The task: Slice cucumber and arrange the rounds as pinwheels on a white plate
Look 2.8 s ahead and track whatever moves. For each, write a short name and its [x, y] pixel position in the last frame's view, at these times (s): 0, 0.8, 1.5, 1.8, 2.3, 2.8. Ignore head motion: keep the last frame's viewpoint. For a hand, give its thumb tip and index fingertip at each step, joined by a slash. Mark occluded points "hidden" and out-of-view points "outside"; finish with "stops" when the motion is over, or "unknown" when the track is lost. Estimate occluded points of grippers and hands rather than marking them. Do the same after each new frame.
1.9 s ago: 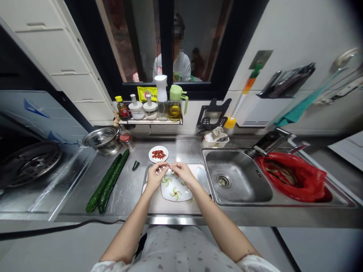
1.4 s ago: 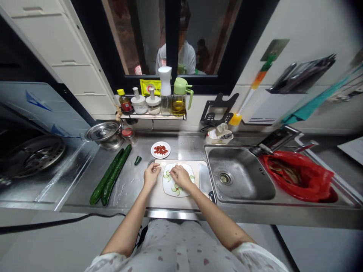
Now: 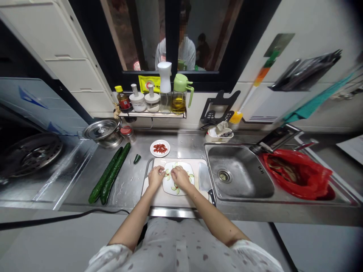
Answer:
left hand: [164, 172]/[164, 169] [166, 173]/[165, 170] [157, 171]/[158, 169] [156, 175]/[155, 173] [164, 185]/[163, 182] [165, 184]/[163, 179]
right hand: [172, 173]/[172, 174] [170, 173]/[170, 174] [187, 168]/[185, 168] [202, 177]/[200, 175] [192, 186]/[193, 183] [193, 185]/[196, 182]

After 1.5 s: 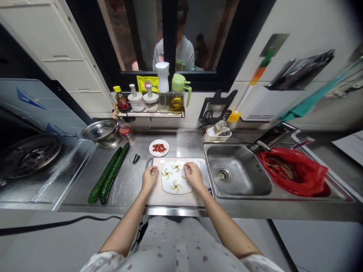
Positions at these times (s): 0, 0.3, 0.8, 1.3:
left hand: [156, 170]/[157, 168] [155, 174]/[154, 172] [164, 185]/[163, 181] [165, 183]/[162, 178]
right hand: [186, 167]/[184, 167] [200, 175]/[199, 174] [191, 185]/[192, 182] [192, 183]/[195, 180]

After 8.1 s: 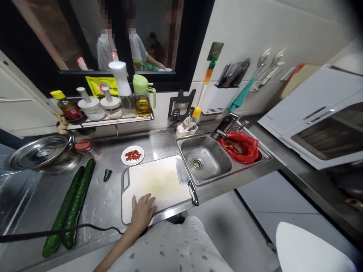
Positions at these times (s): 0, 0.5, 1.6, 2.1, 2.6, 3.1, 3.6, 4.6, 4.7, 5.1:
empty white square plate: hidden [251, 202] [168, 154] [162, 150] [160, 149] stops
left hand: [154, 205]/[155, 199] [155, 204]/[156, 199] [156, 156]/[157, 160] [154, 159]/[153, 160] [153, 159]/[152, 158] [153, 159]/[150, 157] [152, 159]/[149, 157] stops

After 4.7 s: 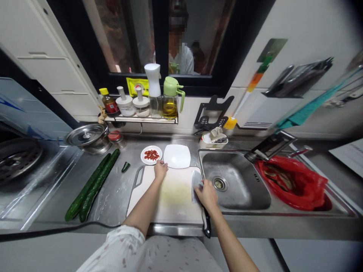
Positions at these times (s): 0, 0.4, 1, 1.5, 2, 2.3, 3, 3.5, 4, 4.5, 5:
black-handled cleaver: [199, 193] [198, 191] [197, 193] [198, 195] [192, 189] [177, 189] [166, 195] [165, 194] [163, 192] [164, 192] [162, 190]
short cucumber end piece: [125, 167] [125, 167] [126, 165] [154, 185] [159, 190] stops
left hand: [167, 164]/[164, 163] [166, 163]/[164, 163] [128, 167]/[125, 162] [155, 187]/[154, 180] [159, 192]/[161, 186] [158, 192]/[161, 186] [159, 195]/[162, 189] stops
right hand: [197, 186]/[202, 182] [197, 194]/[203, 187] [197, 194]/[204, 185] [197, 194]/[202, 190] [191, 191]/[191, 188] [180, 197]/[180, 194] [175, 204]/[171, 199] [174, 205]/[169, 201] [171, 202]/[168, 201] [172, 203]/[168, 199] [170, 200]/[166, 196]

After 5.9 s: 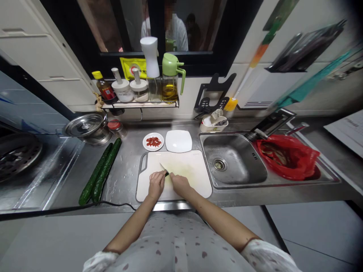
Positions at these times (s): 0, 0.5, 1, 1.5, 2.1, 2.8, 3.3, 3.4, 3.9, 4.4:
black-handled cleaver: [168, 172] [167, 172] [165, 170] [172, 176] [165, 169] [171, 174] [170, 170] [173, 172] [179, 174] [180, 174]
left hand: [164, 176]/[167, 172] [164, 176]/[167, 172] [164, 176]/[167, 172] [164, 176]/[166, 172] [163, 176]/[166, 172] [163, 177]/[166, 172] [163, 175]/[164, 171] [160, 173]/[161, 169] [165, 165]/[165, 162] [171, 169]/[171, 167]
right hand: [176, 181]/[172, 178] [175, 180]/[171, 176] [173, 177]/[169, 174] [181, 186]/[176, 181] [171, 176]/[168, 173] [179, 185]/[175, 180] [180, 178]/[175, 173] [183, 178]/[178, 174] [188, 178]/[181, 171] [187, 176]/[181, 171]

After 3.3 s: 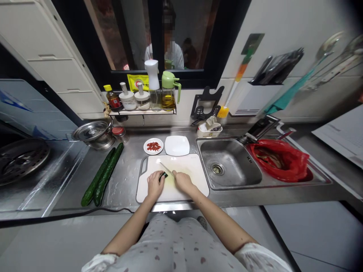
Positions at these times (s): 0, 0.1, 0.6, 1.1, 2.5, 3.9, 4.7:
black-handled cleaver: [169, 171] [171, 173] [177, 175] [179, 174] [185, 170] [169, 175] [171, 177]
thin cucumber round: hidden hidden hidden [172, 170] [150, 159] stops
left hand: [163, 176]/[163, 172] [160, 174]/[160, 171] [165, 166]/[164, 163] [170, 169]/[170, 168] [151, 160]/[152, 159] [164, 177]/[166, 173] [164, 177]/[166, 173]
right hand: [179, 178]/[174, 175] [181, 178]/[176, 175] [185, 177]/[179, 172] [185, 176]/[179, 171] [192, 177]/[189, 172] [177, 181]/[175, 180] [182, 188]/[176, 184]

